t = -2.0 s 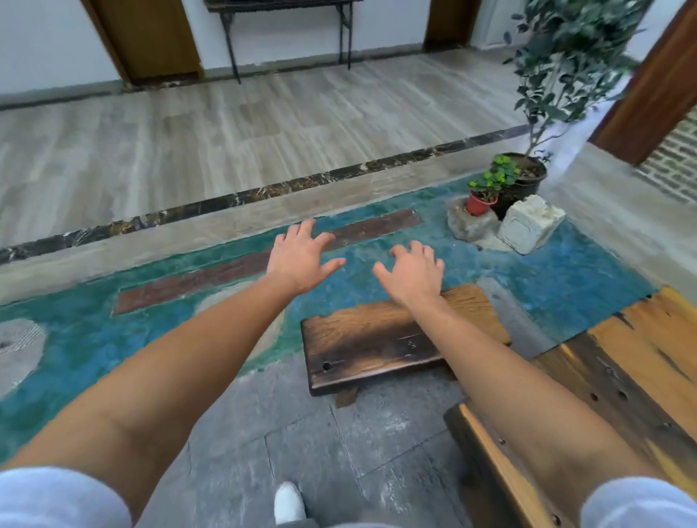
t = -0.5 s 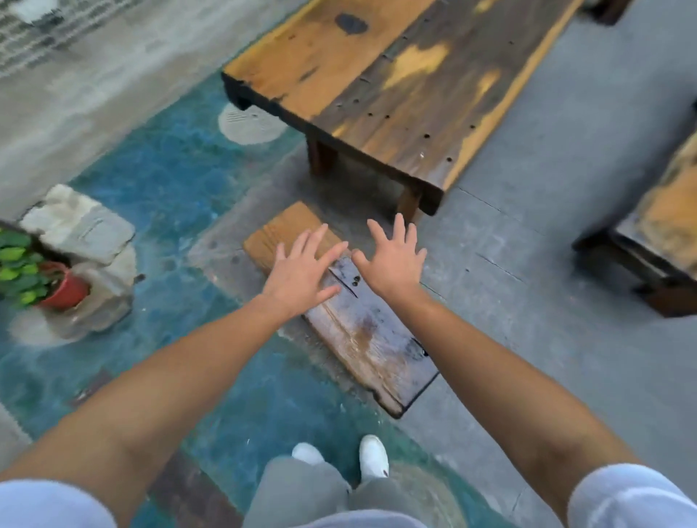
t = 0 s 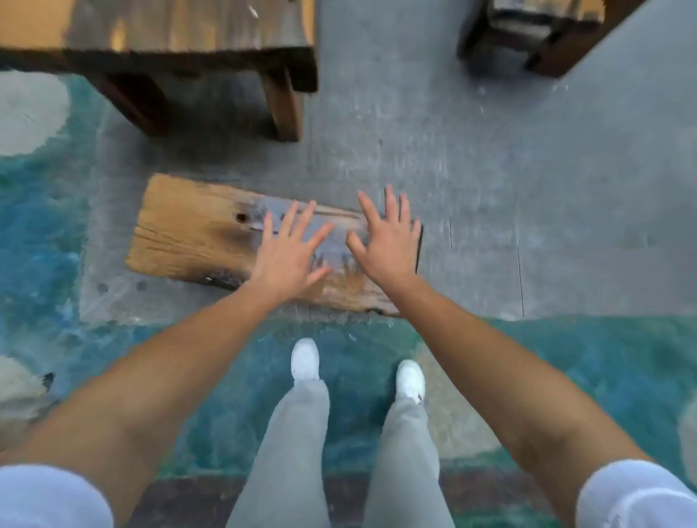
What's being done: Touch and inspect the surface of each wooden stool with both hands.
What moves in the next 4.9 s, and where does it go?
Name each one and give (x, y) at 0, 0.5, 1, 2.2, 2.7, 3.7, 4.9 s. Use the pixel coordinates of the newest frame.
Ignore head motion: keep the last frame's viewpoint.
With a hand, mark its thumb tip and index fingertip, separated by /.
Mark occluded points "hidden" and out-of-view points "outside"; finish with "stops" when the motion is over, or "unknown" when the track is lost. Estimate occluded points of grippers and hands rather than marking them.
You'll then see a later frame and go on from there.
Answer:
low wooden plank stool with a dark end: (272, 245) (283, 259) (295, 268) (413, 196) (413, 196) hidden hidden
left hand: (332, 267)/(330, 220) (348, 326)/(350, 292) (359, 327)/(356, 290) (566, 43)/outside outside outside outside
right hand: (350, 233)/(361, 196) (357, 319)/(366, 299) (365, 313)/(373, 295) (592, 20)/(606, 3) outside outside outside

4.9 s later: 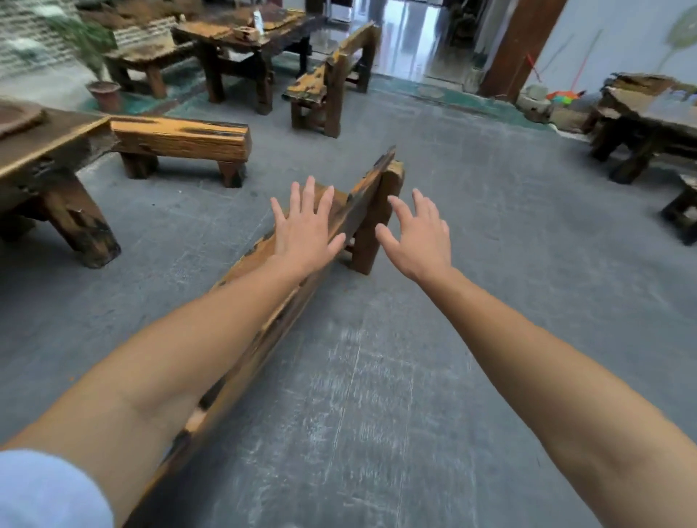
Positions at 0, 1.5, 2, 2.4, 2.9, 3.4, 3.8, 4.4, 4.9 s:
long wooden bench with backrest: (281, 305) (281, 305) (256, 300) (258, 296) (245, 293) (230, 286) (185, 379) stops
left hand: (345, 234)/(327, 187) (363, 179)/(349, 173) (349, 195)/(341, 211) (346, 189)/(337, 204) (321, 181)/(318, 195) (300, 173)/(299, 187) (307, 138)/(291, 136) (316, 72)/(301, 64) (317, 40)/(305, 32)
right hand: (382, 227)/(395, 202) (372, 166)/(365, 160) (360, 180)/(361, 182) (357, 173)/(357, 177) (331, 164)/(329, 168) (310, 155)/(311, 159) (312, 139)/(302, 133) (326, 62)/(317, 53) (322, 41)/(315, 39)

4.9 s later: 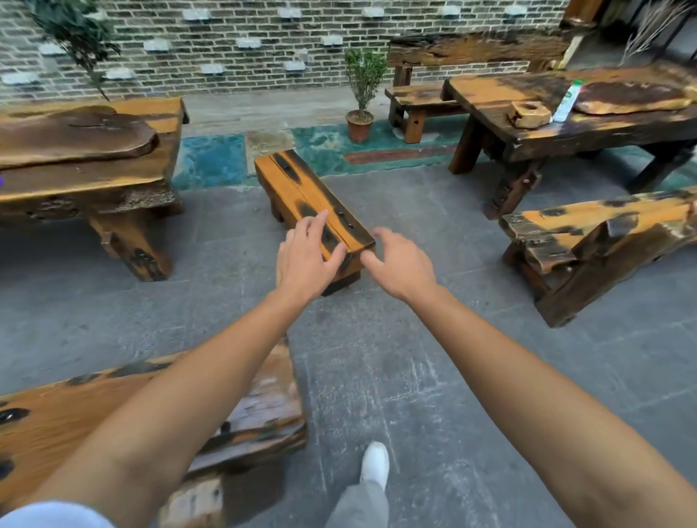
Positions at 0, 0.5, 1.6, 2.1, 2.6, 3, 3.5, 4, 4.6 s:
orange wooden stool with black streaks: (310, 207) (310, 207) (310, 207) (310, 207) (301, 209) (310, 217) (301, 227) (286, 227) (284, 225)
left hand: (343, 245)/(328, 214) (415, 165)/(396, 150) (364, 140)/(351, 142) (368, 179)/(353, 182) (365, 218)/(351, 219) (369, 223)/(353, 224) (355, 232)/(340, 234) (330, 244)/(310, 243) (324, 246)/(302, 249)
right hand: (365, 251)/(375, 230) (433, 172)/(433, 160) (366, 134)/(358, 136) (353, 168)/(339, 166) (357, 214)/(345, 214) (361, 218)/(351, 219) (345, 227)/(336, 227) (321, 239)/(308, 239) (315, 244)/(303, 245)

